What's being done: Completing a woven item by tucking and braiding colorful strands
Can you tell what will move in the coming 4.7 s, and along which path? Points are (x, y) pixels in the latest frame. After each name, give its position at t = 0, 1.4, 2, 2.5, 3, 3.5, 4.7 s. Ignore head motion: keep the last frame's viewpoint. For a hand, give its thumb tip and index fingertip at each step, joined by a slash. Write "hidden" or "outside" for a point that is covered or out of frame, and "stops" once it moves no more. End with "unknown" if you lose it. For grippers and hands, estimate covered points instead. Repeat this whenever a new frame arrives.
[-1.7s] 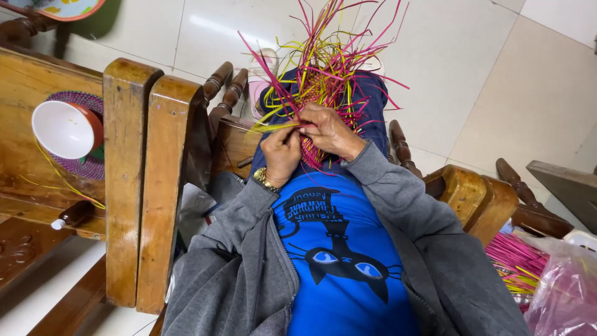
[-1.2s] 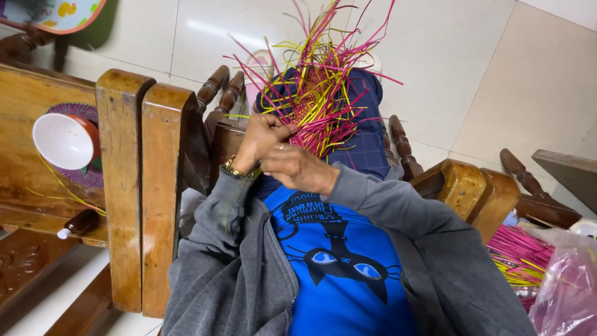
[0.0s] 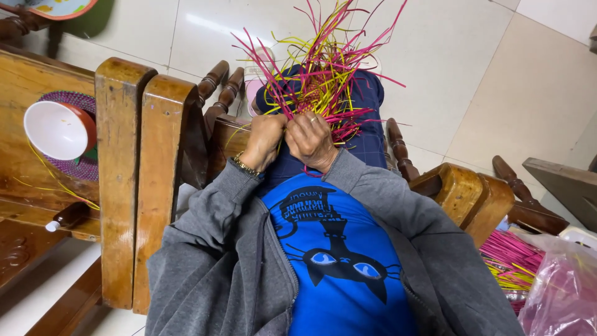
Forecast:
left hand: (283, 120)/(285, 126) (293, 131)/(297, 129) (290, 129)/(295, 127) (290, 129)/(294, 125) (288, 131)/(293, 125) (291, 126)/(296, 125) (298, 128)/(300, 126)
right hand: (288, 125)/(288, 126) (292, 129)/(294, 122) (309, 120)/(317, 124) (309, 136)/(304, 131) (294, 130)/(293, 122) (304, 131)/(296, 132) (293, 112)/(295, 112)

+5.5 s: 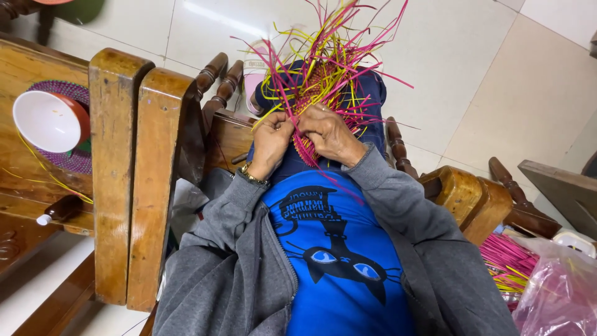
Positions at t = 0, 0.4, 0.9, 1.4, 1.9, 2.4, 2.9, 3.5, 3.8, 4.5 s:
left hand: (294, 120)/(295, 120) (292, 121)/(299, 116) (285, 112)/(287, 117) (285, 117)/(286, 117) (284, 112)/(283, 118) (278, 110)/(279, 117) (293, 119)/(297, 119) (286, 118)/(294, 117) (287, 120)/(295, 119) (292, 116)/(297, 117)
right hand: (302, 129)/(295, 133) (298, 124)/(289, 113) (293, 130)/(288, 118) (290, 119)/(284, 117) (291, 129)/(288, 131) (286, 116)/(287, 116) (307, 108)/(313, 113) (298, 113)/(297, 110) (303, 114)/(301, 115) (310, 114)/(310, 113)

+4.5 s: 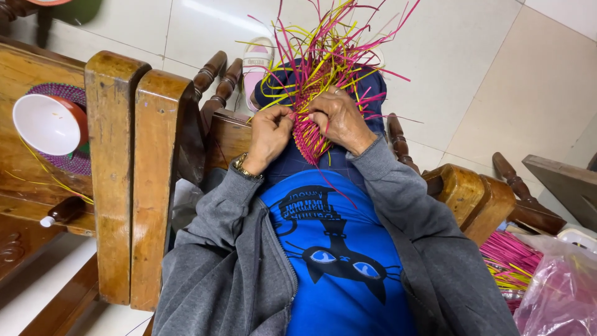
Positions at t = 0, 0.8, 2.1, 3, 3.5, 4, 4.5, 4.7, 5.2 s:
left hand: (291, 116)/(296, 116) (287, 117)/(294, 114) (288, 115)/(292, 112) (289, 108)/(295, 114) (290, 115)/(295, 110) (288, 112)/(291, 110) (298, 114)/(303, 106) (291, 109)/(292, 105) (291, 108)/(291, 112)
right hand: (309, 114)/(309, 113) (296, 115)/(288, 112) (291, 109)/(291, 107) (304, 114)/(300, 119) (301, 105)/(297, 101) (298, 137)/(297, 139) (304, 114)/(300, 114) (302, 108)/(300, 112) (269, 142)/(266, 143)

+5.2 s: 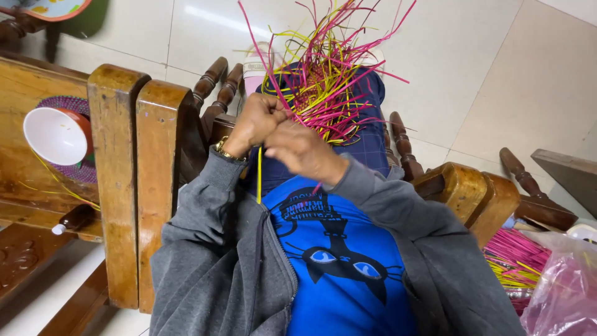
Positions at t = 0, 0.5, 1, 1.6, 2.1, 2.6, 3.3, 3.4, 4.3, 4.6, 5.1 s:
right hand: (266, 147)/(262, 148) (292, 105)/(293, 106) (287, 131)/(289, 118) (286, 119)/(289, 113) (307, 100)/(313, 101) (293, 110)/(293, 102) (307, 138)/(307, 122) (393, 153)/(332, 146) (302, 133)/(308, 128) (305, 128)/(307, 127) (301, 98)/(300, 99)

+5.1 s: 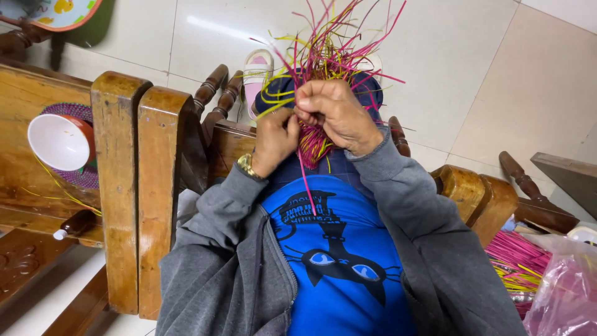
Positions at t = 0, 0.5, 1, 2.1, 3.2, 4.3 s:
pink and yellow woven piece with loose strands: (314, 117) (316, 102) (312, 113) (311, 113) (316, 108) (311, 105)
left hand: (295, 117)/(296, 116) (285, 111)/(292, 113) (290, 132)/(291, 133) (286, 130)/(290, 131) (288, 131)/(293, 119) (285, 128)/(288, 129)
right hand: (299, 102)/(298, 103) (291, 128)/(288, 128) (297, 140)/(301, 141) (295, 142)/(291, 137) (296, 132)/(295, 130) (285, 123)/(283, 122)

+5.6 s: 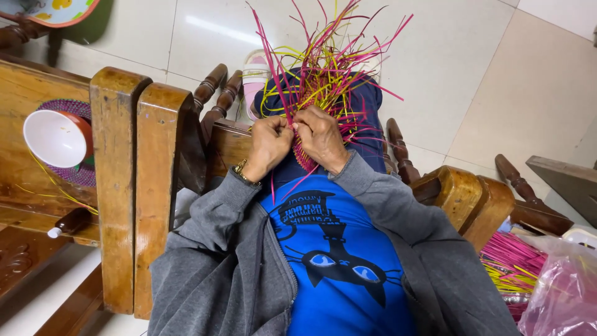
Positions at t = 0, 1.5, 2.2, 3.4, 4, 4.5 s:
right hand: (294, 121)/(295, 123) (288, 127)/(289, 117) (292, 120)/(290, 120) (300, 124)/(298, 118) (298, 152)/(298, 152) (299, 127)/(292, 114)

